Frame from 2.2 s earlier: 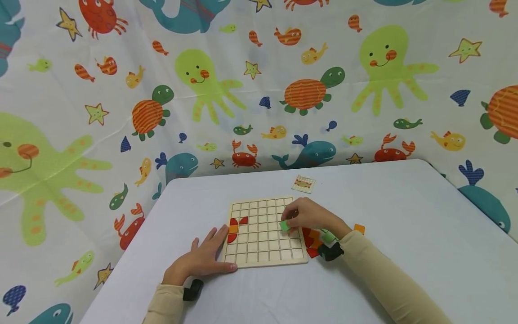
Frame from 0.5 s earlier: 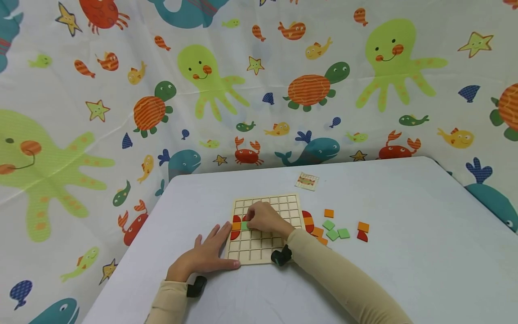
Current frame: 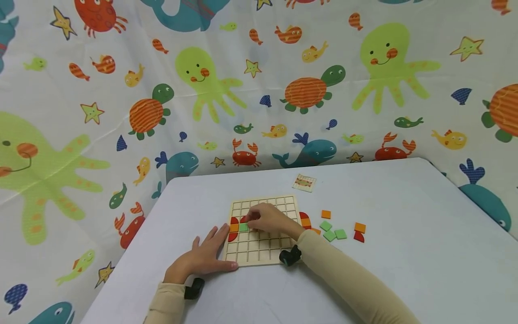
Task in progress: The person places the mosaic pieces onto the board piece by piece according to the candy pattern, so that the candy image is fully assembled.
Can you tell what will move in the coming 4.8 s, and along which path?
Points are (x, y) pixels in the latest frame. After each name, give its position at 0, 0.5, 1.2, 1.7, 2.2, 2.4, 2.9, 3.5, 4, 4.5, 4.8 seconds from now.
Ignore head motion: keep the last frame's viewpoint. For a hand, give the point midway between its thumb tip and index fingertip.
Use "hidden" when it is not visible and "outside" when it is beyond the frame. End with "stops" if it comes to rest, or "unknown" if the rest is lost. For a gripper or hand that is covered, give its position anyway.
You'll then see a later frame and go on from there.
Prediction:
red quarter-circle tile: (359, 238) (359, 238) (359, 238) (359, 237) (361, 234) (356, 235) (334, 231) (298, 224) (277, 223) (262, 222) (257, 225)
right hand: (242, 225) (270, 215) (318, 219) (354, 238) (354, 240) (346, 240) (329, 232) (295, 225) (273, 223) (259, 222) (253, 224)

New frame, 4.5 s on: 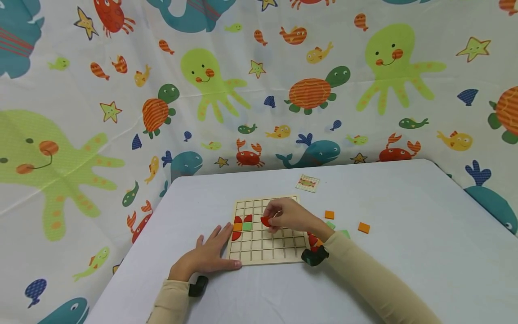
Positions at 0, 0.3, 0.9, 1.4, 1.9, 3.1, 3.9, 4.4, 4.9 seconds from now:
red quarter-circle tile: (265, 221) (260, 225) (246, 227) (246, 234) stops
right hand: (262, 222) (257, 224) (242, 227) (244, 233) (244, 233) (269, 217) (311, 206) (325, 216) (325, 218)

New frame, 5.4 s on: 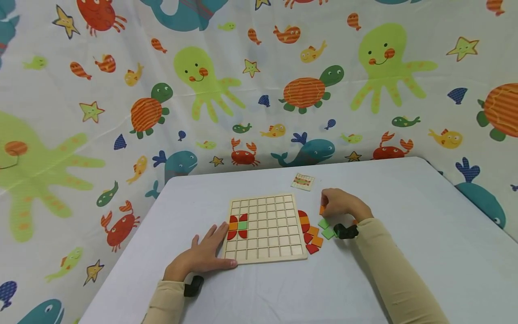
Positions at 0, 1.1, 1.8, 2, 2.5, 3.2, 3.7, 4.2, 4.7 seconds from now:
orange square tile: (323, 210) (296, 206) (275, 206) (270, 206) (258, 210) (255, 214) stops
right hand: (320, 212) (293, 205) (271, 206) (267, 206) (255, 211) (251, 214) stops

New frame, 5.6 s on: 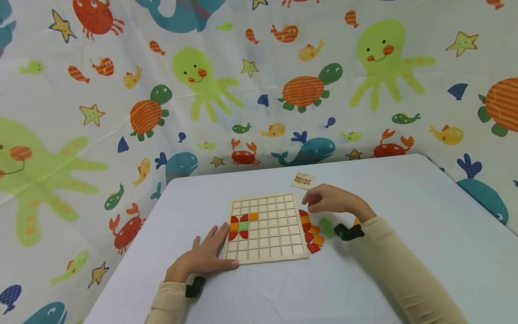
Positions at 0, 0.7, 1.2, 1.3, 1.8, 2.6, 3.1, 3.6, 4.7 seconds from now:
green square tile: (325, 223) (324, 222) (322, 217) (322, 215) (310, 209) (288, 201) (271, 198) (258, 197) (251, 218)
right hand: (301, 209) (321, 224) (318, 221) (318, 219) (305, 212) (282, 200) (268, 197) (255, 197) (248, 217)

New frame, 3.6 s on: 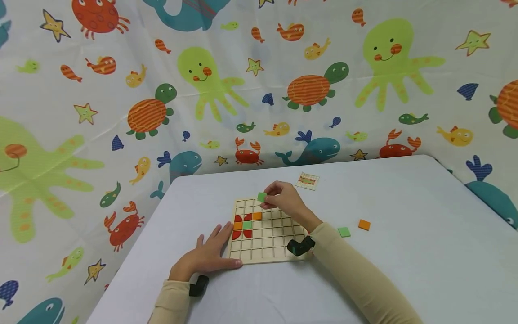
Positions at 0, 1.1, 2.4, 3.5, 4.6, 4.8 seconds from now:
green square tile: (262, 197) (255, 218) (256, 225) stops
right hand: (260, 197) (252, 217) (254, 223) (272, 215) (362, 227) (362, 227)

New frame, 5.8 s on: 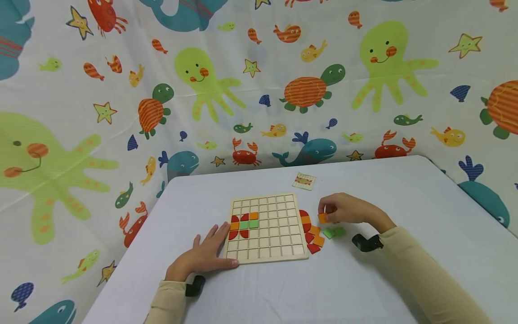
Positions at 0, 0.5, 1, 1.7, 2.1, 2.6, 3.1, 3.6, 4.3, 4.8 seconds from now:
orange square tile: (323, 218) (291, 215) (269, 216) (257, 229) (254, 231) stops
right hand: (318, 219) (287, 215) (264, 216) (251, 228) (250, 231) (249, 232) (250, 235) (266, 228) (308, 224) (309, 232)

